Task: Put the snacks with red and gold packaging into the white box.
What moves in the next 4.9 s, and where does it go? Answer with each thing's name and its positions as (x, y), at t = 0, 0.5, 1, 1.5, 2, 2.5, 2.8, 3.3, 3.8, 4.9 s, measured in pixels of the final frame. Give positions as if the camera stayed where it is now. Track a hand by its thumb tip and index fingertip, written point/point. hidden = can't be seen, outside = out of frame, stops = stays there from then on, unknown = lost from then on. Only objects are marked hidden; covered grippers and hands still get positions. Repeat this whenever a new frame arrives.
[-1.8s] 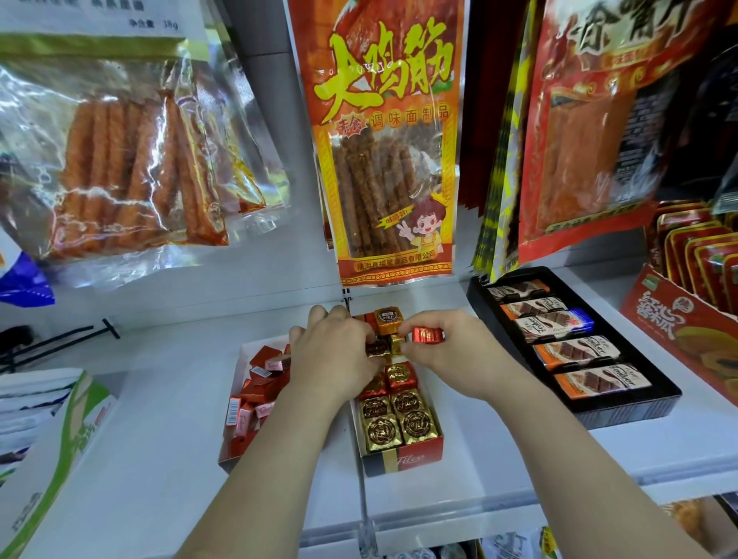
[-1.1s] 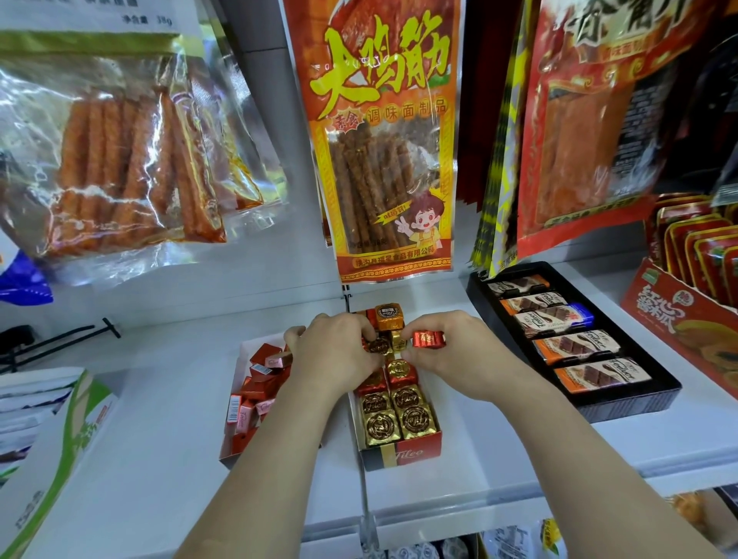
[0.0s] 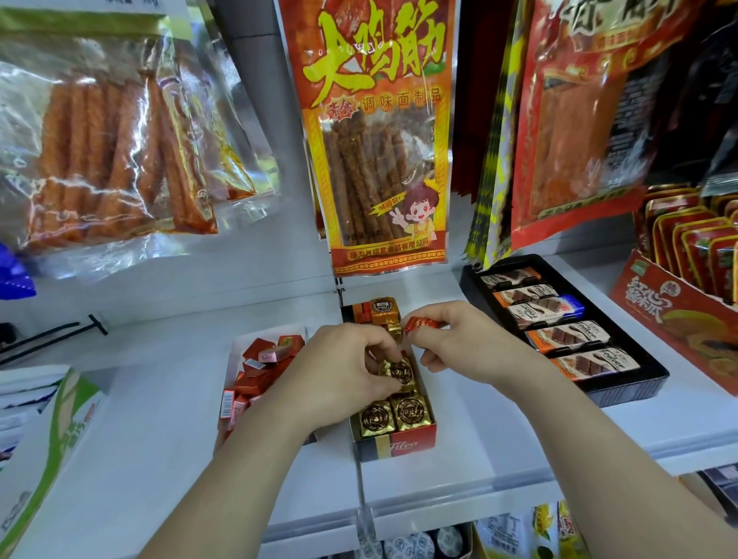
red foil square chocolate: (422, 325) (417, 332) (420, 317) (424, 319) (414, 329) (420, 327) (407, 331) (396, 335) (390, 339) (395, 356)
gold foil square chocolate: (394, 332) (394, 332) (394, 332) (394, 332) (394, 332) (388, 316) (365, 335) (372, 382) stops
orange foil square chocolate: (384, 310) (384, 310) (385, 310) (373, 320) hidden hidden hidden (367, 335) stops
left hand: (406, 383)/(406, 357) (407, 381)/(414, 360) (388, 314)/(388, 282) (385, 331)/(388, 296) (393, 345)/(388, 331) (399, 326)/(389, 308) (364, 350)/(381, 312) (374, 392)/(381, 352) (370, 363)/(381, 349) (350, 336)/(358, 302)
right hand: (409, 331)/(401, 338) (406, 342)/(396, 314) (407, 326)/(409, 295) (412, 330)/(410, 304) (406, 345)/(407, 322) (411, 341)/(411, 313) (404, 349)/(395, 307) (395, 348)/(381, 309) (397, 348)/(378, 314) (390, 328)/(371, 318)

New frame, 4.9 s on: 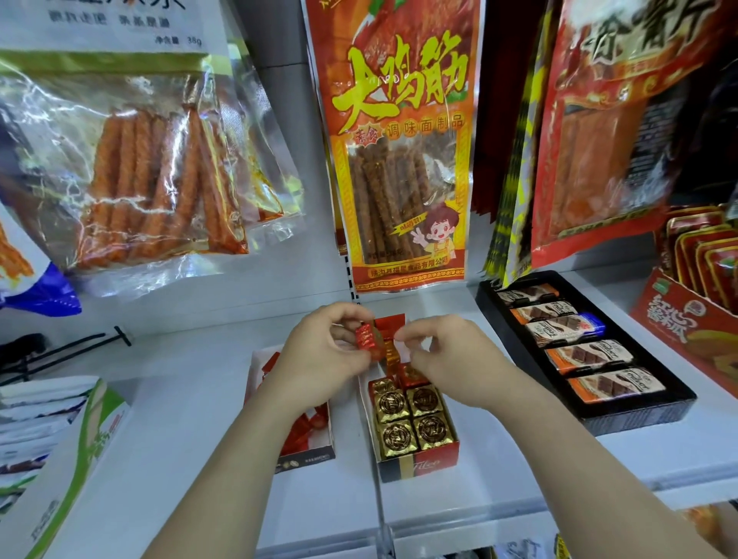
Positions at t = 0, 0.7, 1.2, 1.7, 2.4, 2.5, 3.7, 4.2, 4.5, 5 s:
orange foil square chocolate: (386, 351) (386, 351) (386, 351) (389, 353) (381, 333) (390, 334) (395, 359) stops
red foil square chocolate: (368, 339) (383, 355) (384, 377) stops
left hand: (368, 352)/(377, 318) (391, 364)/(393, 333) (388, 375)/(395, 356) (397, 371)/(393, 351) (399, 323)/(399, 323) (399, 325)/(391, 306) (379, 334)/(381, 340) (378, 338)/(383, 356) (363, 326)/(377, 321) (377, 340)/(371, 321)
right hand: (408, 345)/(389, 334) (407, 341)/(401, 334) (414, 365)/(388, 349) (420, 342)/(402, 324) (438, 333)/(417, 325) (436, 331)/(418, 320) (413, 350)/(400, 347) (395, 331)/(385, 323) (374, 341)/(391, 328) (391, 344)/(380, 348)

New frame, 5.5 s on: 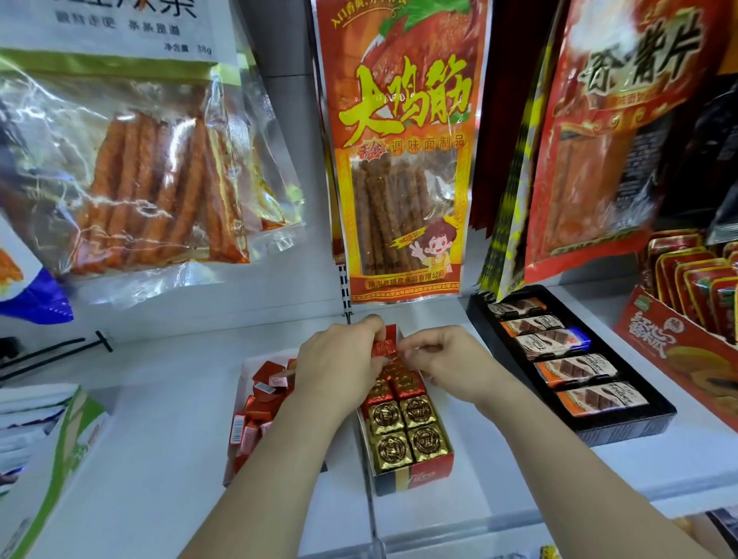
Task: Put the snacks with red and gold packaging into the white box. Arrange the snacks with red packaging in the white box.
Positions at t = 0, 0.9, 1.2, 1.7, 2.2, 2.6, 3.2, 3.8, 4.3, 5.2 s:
red, gold and black candy box: (402, 420) (402, 420) (402, 420) (401, 420) (431, 418) (473, 407) (458, 412) stops
white candy box with dark front: (265, 413) (265, 413) (265, 413) (265, 413) (265, 413) (265, 413) (265, 413) (277, 422) (266, 460) (263, 478)
red foil square chocolate: (384, 348) (396, 358) (458, 347) stops
left hand: (393, 347)/(385, 329) (390, 348)/(391, 338) (376, 336)/(379, 321) (422, 465)/(386, 383) (445, 472)/(426, 389) (493, 448)/(465, 375) (313, 387)/(339, 377) (231, 441)/(243, 407) (226, 508)/(235, 445) (264, 476)/(294, 423)
right hand: (404, 351)/(393, 349) (408, 366)/(409, 377) (410, 365)/(410, 362) (426, 390)/(424, 403) (458, 401)/(459, 425) (503, 396)/(497, 389) (421, 389)/(411, 377) (292, 432)/(283, 391) (287, 480)/(288, 444) (294, 462)/(280, 425)

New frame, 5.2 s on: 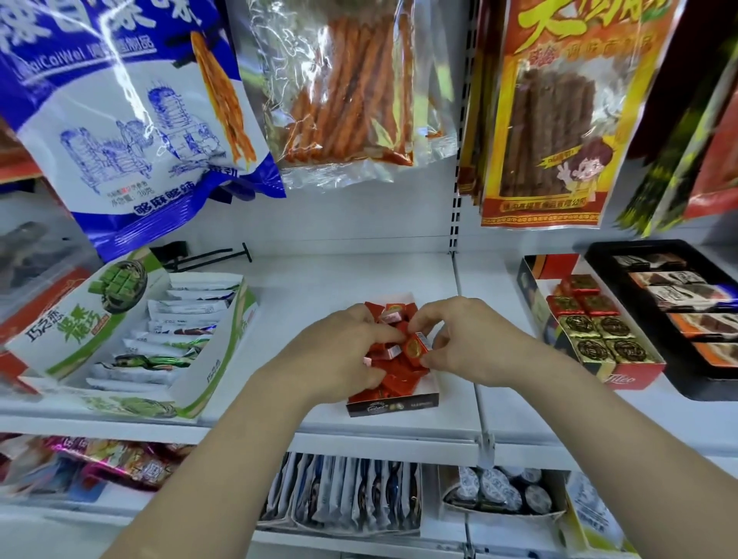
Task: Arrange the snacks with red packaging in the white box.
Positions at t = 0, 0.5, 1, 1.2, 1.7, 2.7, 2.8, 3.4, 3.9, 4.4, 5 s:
small red candy with gold seal: (415, 347) (413, 334) (404, 333) (406, 338) (413, 352) (412, 355) (411, 350) (417, 350) (440, 327) (432, 338) (409, 354)
left hand: (389, 364)/(413, 329) (374, 324)/(385, 313) (366, 290)/(375, 289) (366, 294)/(376, 293) (422, 369)/(401, 358) (413, 375)/(387, 374) (415, 370)/(390, 362) (383, 330)/(389, 330) (429, 365)/(399, 358) (405, 335)/(386, 352) (401, 333)/(383, 348)
right hand: (415, 357)/(403, 327) (410, 344)/(411, 321) (403, 345)/(404, 321) (410, 347)/(403, 324) (417, 342)/(413, 343) (409, 368)/(413, 356) (409, 359)/(415, 353) (416, 360)/(416, 349) (436, 340)/(433, 328) (428, 349)/(436, 338) (398, 355)/(423, 343)

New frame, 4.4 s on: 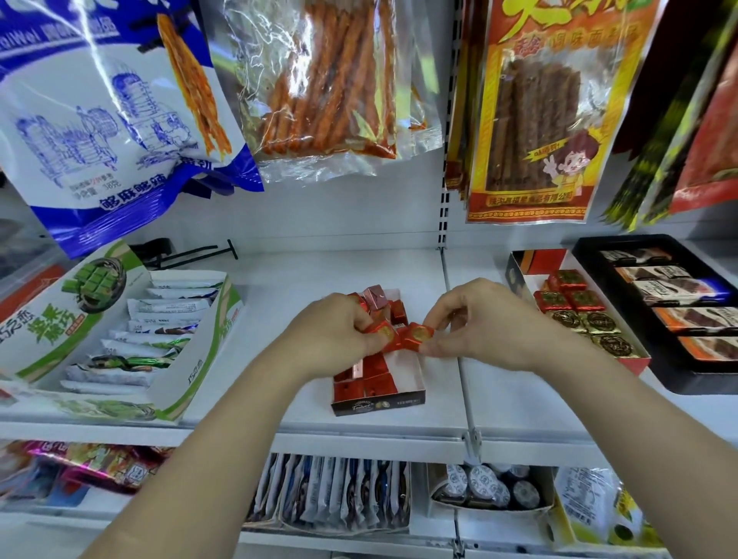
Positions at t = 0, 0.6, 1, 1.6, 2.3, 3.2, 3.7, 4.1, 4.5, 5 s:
small red candy with gold seal: (419, 335) (396, 351) (399, 361) (400, 361) (400, 361) hidden hidden hidden hidden hidden
small red candy with gold seal: (383, 333) (378, 337) (381, 336) (404, 328) (410, 336) (402, 356) (399, 363) (389, 372) (402, 383) (402, 383)
small red candy with gold seal: hidden hidden hidden hidden hidden hidden hidden (371, 340) (369, 324) (369, 326)
left hand: (392, 333)/(373, 350) (388, 330)/(369, 346) (393, 332)/(380, 344) (401, 323)/(390, 341) (391, 357)/(381, 349) (384, 328)/(390, 310) (392, 390)/(385, 377) (374, 351)/(372, 337) (375, 335)/(391, 321) (376, 340)/(390, 326)
right hand: (415, 346)/(422, 336) (384, 353)/(409, 341) (389, 348)/(405, 324) (398, 342)/(396, 316) (403, 350)/(406, 338) (404, 371)/(395, 348) (395, 386)/(396, 365) (378, 385)/(412, 370) (385, 365)/(390, 361) (385, 382)/(370, 380)

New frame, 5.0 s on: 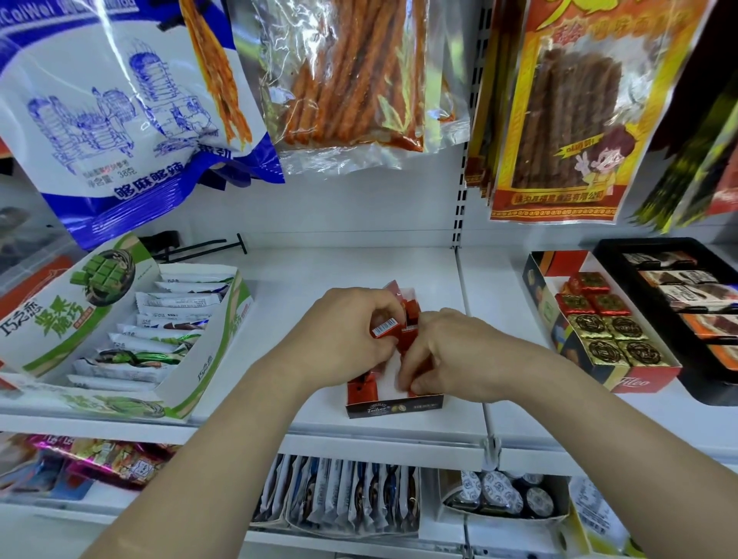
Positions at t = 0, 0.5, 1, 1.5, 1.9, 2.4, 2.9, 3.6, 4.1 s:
small red candy with gold seal: (385, 326) (413, 322) (450, 331) (448, 336) (419, 362) (421, 375) (417, 361) stops
left hand: (391, 341)/(407, 327) (430, 342)/(431, 302) (428, 389)/(438, 365) (412, 390)/(432, 374) (398, 363)/(409, 348) (423, 386)/(418, 374) (380, 344)/(382, 338) (364, 384)/(356, 378) (358, 382)/(355, 381)
right hand: (401, 384)/(385, 382) (404, 320)/(406, 343) (449, 352)/(436, 323) (446, 355)/(435, 334) (411, 377)/(403, 352) (415, 381)/(407, 370) (418, 350)/(414, 357) (372, 367)/(355, 349) (400, 332)/(408, 328)

